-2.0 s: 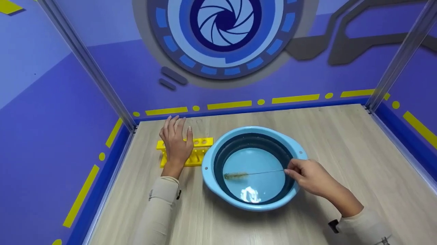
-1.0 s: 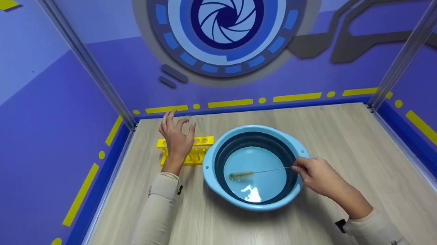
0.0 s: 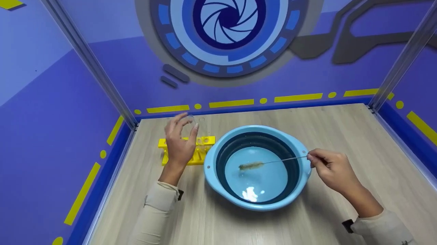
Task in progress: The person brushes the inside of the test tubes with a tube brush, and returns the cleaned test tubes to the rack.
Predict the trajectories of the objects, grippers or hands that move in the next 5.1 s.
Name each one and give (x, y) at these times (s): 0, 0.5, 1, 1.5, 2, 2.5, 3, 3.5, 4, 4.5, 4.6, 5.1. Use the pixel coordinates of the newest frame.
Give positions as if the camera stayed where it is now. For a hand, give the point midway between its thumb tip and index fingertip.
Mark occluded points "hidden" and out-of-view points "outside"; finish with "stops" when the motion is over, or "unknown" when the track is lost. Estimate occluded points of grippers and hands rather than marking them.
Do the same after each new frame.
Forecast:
wire tube brush with tan bristles: (274, 161) (276, 148) (281, 143) (279, 145) (277, 146) (275, 148) (268, 151) (259, 152) (253, 152) (242, 153) (240, 153) (235, 153)
clear glass test tube: (190, 133) (198, 141) (204, 147) (206, 147) (205, 149) (206, 151) (210, 153) (210, 154) (214, 153) (223, 153) stops
left hand: (198, 125) (214, 133) (227, 145) (231, 145) (232, 147) (234, 152) (236, 154) (236, 154) (239, 154) (247, 154) (248, 154) (251, 155)
right hand: (309, 160) (320, 152) (328, 151) (326, 152) (323, 152) (320, 152) (311, 153) (303, 154) (296, 155) (281, 157) (279, 157) (270, 158)

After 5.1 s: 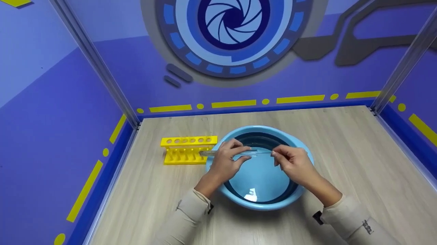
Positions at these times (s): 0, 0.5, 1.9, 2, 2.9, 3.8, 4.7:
right hand: (273, 158) (272, 161) (274, 161) (275, 160) (275, 160) (274, 163) (274, 167)

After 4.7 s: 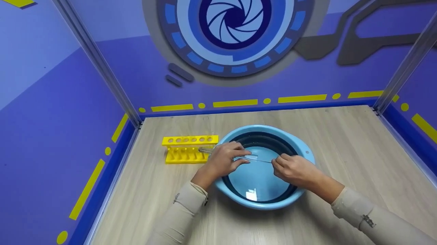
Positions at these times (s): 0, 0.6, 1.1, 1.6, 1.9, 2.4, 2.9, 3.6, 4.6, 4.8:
wire tube brush with tan bristles: (238, 157) (244, 158) (253, 159) (264, 157) (276, 147) (270, 155) (268, 157) (263, 155) (236, 159) (234, 158)
clear glass test tube: (227, 154) (221, 155) (213, 156) (204, 156) (195, 156) (200, 153) (201, 153) (209, 155) (225, 158) (224, 157)
left hand: (253, 159) (247, 161) (237, 160) (227, 156) (220, 156) (224, 152) (225, 151) (235, 156) (253, 161) (252, 160)
right hand: (275, 167) (284, 168) (293, 166) (304, 164) (314, 164) (311, 170) (308, 172) (304, 160) (273, 168) (270, 166)

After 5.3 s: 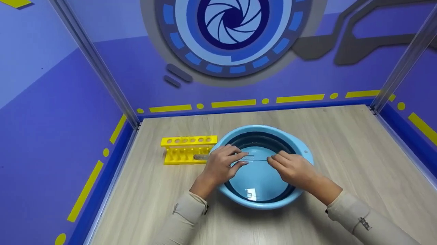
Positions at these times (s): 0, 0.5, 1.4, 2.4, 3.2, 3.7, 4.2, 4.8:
wire tube brush with tan bristles: (234, 159) (237, 158) (234, 157) (236, 153) (236, 161) (243, 160) (251, 160) (260, 160)
clear glass test tube: (223, 158) (225, 159) (223, 155) (226, 153) (222, 159) (216, 159) (213, 159) (206, 160)
left hand: (252, 160) (253, 161) (252, 160) (255, 158) (249, 162) (242, 162) (240, 162) (234, 162)
right hand: (270, 164) (272, 158) (271, 164) (274, 159) (278, 164) (284, 163) (293, 163) (301, 163)

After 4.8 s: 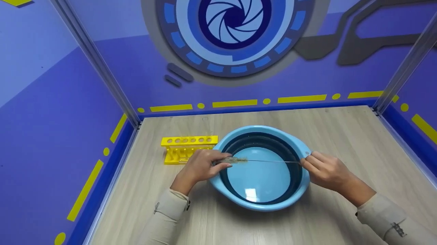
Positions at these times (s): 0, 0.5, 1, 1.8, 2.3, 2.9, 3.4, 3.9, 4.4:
wire tube brush with tan bristles: (261, 161) (267, 161) (268, 160) (267, 159) (255, 159) (243, 162) (236, 163) stops
clear glass test tube: (206, 160) (204, 160) (202, 159) (204, 159) (207, 158) (218, 160) (223, 161) stops
left hand: (234, 163) (231, 162) (229, 160) (231, 160) (234, 159) (245, 164) (251, 165) stops
right hand: (302, 165) (310, 164) (311, 168) (309, 169) (296, 170) (283, 172) (275, 170) (272, 172) (272, 175)

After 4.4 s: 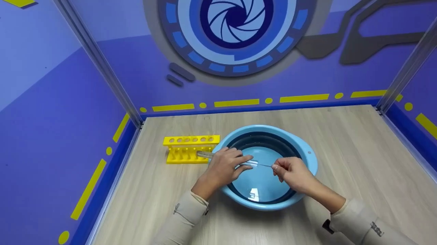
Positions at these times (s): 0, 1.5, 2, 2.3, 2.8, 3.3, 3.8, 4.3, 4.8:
wire tube brush with tan bristles: (237, 161) (235, 164) (235, 162) (235, 159) (235, 164) (235, 161) (244, 162) (255, 165) (261, 166)
clear glass test tube: (227, 159) (226, 163) (225, 161) (225, 157) (224, 162) (220, 158) (214, 158) (213, 160) (209, 161)
left hand: (256, 164) (255, 165) (253, 166) (254, 163) (253, 166) (248, 165) (241, 164) (240, 164) (237, 166)
right hand: (274, 174) (272, 171) (272, 170) (273, 172) (273, 172) (276, 169) (286, 170) (296, 171) (303, 172)

